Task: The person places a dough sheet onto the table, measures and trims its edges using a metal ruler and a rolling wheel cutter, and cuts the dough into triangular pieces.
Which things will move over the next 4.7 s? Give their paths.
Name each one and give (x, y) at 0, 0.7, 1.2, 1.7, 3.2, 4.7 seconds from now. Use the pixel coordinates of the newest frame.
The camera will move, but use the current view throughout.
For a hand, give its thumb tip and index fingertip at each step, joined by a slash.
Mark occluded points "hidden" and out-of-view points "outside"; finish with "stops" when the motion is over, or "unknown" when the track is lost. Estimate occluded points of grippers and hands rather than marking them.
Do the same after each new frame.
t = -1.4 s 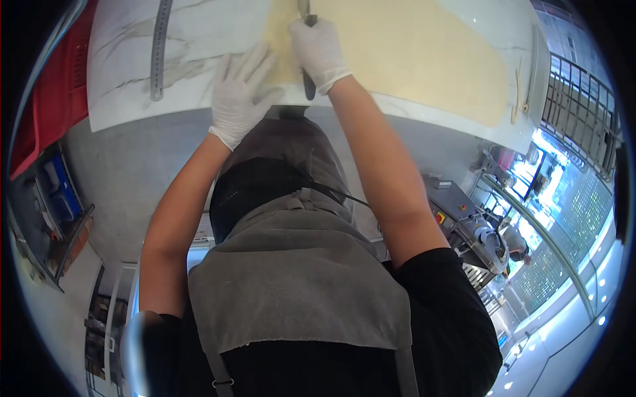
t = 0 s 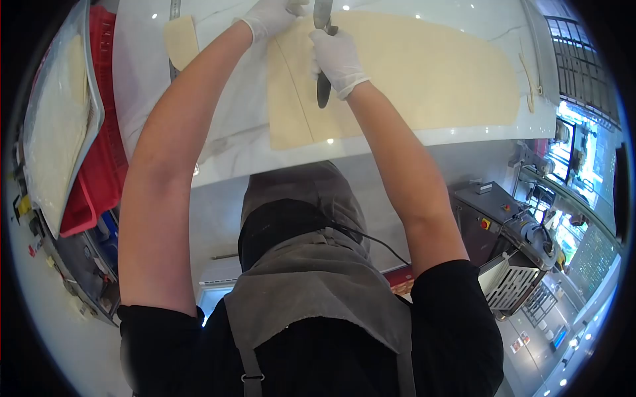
rolling wheel cutter with black handle: (323, 35) (475, 72) outside outside outside (329, 25)
left hand: (300, 13)/(302, 3) (298, 17)/(294, 6) (295, 39)/(279, 15) (265, 75)/(249, 56) (309, 42)/(288, 19) (305, 10)/(306, 8)
right hand: (312, 32)/(313, 42) (466, 78)/(456, 65) outside/(350, 4) outside/(332, 9) outside (324, 22)/(322, 29)

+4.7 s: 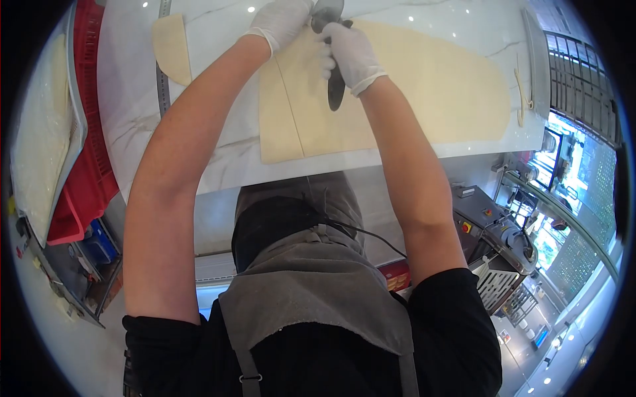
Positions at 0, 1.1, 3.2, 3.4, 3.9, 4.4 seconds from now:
rolling wheel cutter with black handle: (331, 38) (319, 48) (361, 218) (454, 149) outside outside
triangular dough piece: (295, 67) (295, 67) (296, 104) (291, 38) outside outside
left hand: (306, 17)/(306, 13) (288, 33)/(293, 19) (286, 82)/(294, 67) (283, 18)/(299, 1) outside outside
right hand: (326, 34)/(323, 41) (313, 42)/(309, 50) (346, 227)/(351, 210) (434, 158)/(448, 139) (411, 1)/outside outside

